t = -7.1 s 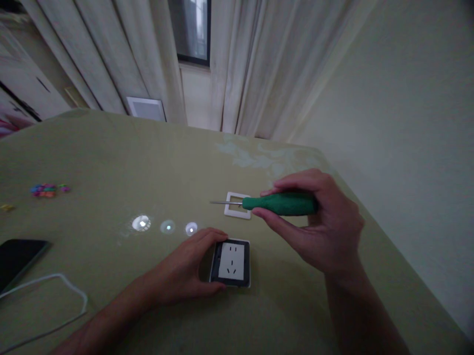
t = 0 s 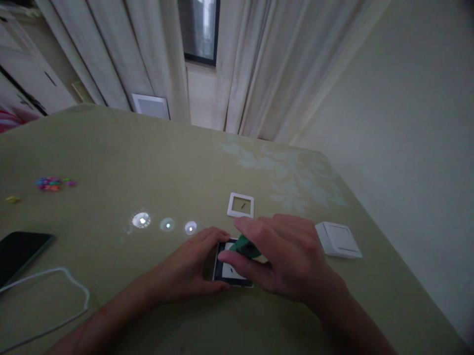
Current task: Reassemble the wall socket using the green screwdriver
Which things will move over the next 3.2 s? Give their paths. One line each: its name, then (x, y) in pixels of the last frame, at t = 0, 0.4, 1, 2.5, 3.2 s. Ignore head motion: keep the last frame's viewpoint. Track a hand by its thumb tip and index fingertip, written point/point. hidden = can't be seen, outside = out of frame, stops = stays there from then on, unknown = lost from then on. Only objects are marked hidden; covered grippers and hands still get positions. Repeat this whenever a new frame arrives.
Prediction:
green-handled screwdriver: (241, 246) (243, 250) (245, 237) (239, 261) (241, 262)
right hand: (227, 255)/(235, 232) (227, 255)/(239, 241) (247, 247)/(229, 209) (235, 267)/(226, 250) (238, 264)/(227, 248)

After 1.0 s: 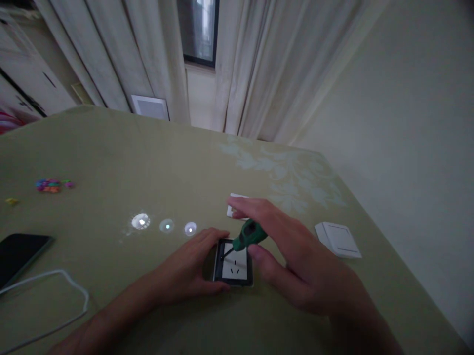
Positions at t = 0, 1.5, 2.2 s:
green-handled screwdriver: (245, 238) (239, 262) (241, 262)
right hand: (247, 248)/(229, 210) (235, 268)/(226, 251) (238, 265)/(227, 249)

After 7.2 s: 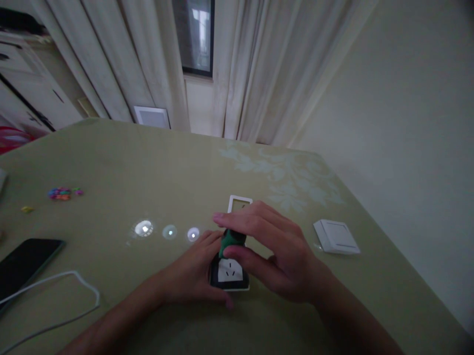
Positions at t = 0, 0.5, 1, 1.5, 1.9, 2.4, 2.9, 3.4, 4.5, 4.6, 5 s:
green-handled screwdriver: (230, 242) (230, 247) (236, 253) (235, 244) (237, 243) (232, 241) (232, 251) (231, 246) (279, 207) (279, 208) (272, 210)
wall socket in white box: (230, 267) (228, 268) (229, 268) (229, 267) (229, 266) (230, 266) (230, 267) (231, 266) (237, 274) stops
small metal screw: (244, 206) (244, 206) (244, 206) (244, 206) (244, 206) (244, 206) (244, 206) (244, 206) (244, 206) (244, 206) (232, 215)
left hand: (234, 305)/(242, 249) (233, 292)/(240, 258) (232, 291)/(242, 255) (232, 290)/(241, 256) (230, 292)/(240, 256) (232, 290)/(240, 258) (231, 288)/(242, 256) (231, 285)/(237, 262) (236, 207)/(232, 207) (240, 206)/(236, 203) (240, 205)/(238, 207)
right hand: (227, 254)/(215, 223) (222, 259)/(218, 228) (224, 258)/(219, 227) (233, 255)/(211, 223) (233, 255)/(214, 225) (232, 257)/(210, 213) (231, 264)/(214, 224) (221, 260)/(216, 225) (295, 214)/(283, 217) (294, 214)/(282, 217) (286, 216)/(275, 216)

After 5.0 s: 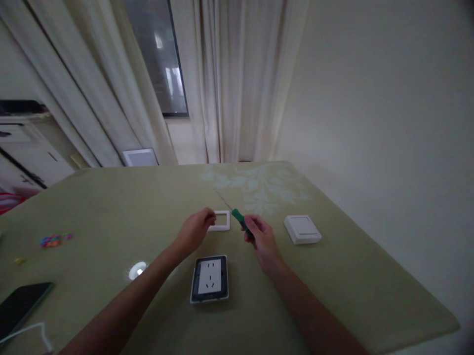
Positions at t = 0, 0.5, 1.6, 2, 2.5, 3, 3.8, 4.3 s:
green-handled screwdriver: (237, 215) (219, 237) (224, 233) (227, 234) (241, 229) (242, 226) (240, 228) (238, 229)
small metal screw: (204, 227) (181, 237) (186, 232) (191, 236) (194, 239) hidden hidden hidden
left hand: (215, 218)/(215, 221) (193, 236)/(193, 236) (185, 231)/(188, 233) (188, 237)/(192, 237) (192, 243)/(194, 241) (216, 266)/(223, 267) (215, 274)/(227, 276) (224, 269)/(221, 281)
right hand: (245, 216)/(243, 221) (231, 230)/(230, 232) (233, 233)/(234, 229) (237, 226)/(239, 227) (254, 213)/(253, 223) (256, 213)/(255, 224) (254, 215)/(252, 226) (251, 216)/(251, 227)

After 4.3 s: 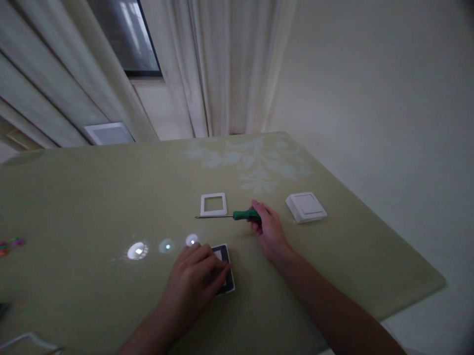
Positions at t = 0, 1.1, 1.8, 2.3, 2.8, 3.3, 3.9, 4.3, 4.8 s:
green-handled screwdriver: (237, 215) (208, 214) (207, 215) (208, 213) (209, 214) (203, 220) (202, 237) (205, 235) (207, 239)
wall socket in white box: (216, 270) (200, 267) stops
left hand: (225, 262)/(222, 274) (205, 244)/(210, 239) (206, 244)/(210, 239) (206, 244)/(210, 241) (205, 244)/(211, 240) (205, 244)/(209, 241) (210, 259)/(215, 255) (212, 258)/(212, 257) (212, 256)/(212, 259)
right hand: (252, 200)/(251, 211) (193, 202)/(202, 205) (191, 205)/(200, 207) (193, 203)/(202, 205) (195, 203)/(202, 206) (191, 223)/(189, 217) (200, 243)/(199, 238) (198, 236)/(202, 232) (207, 242)/(197, 233)

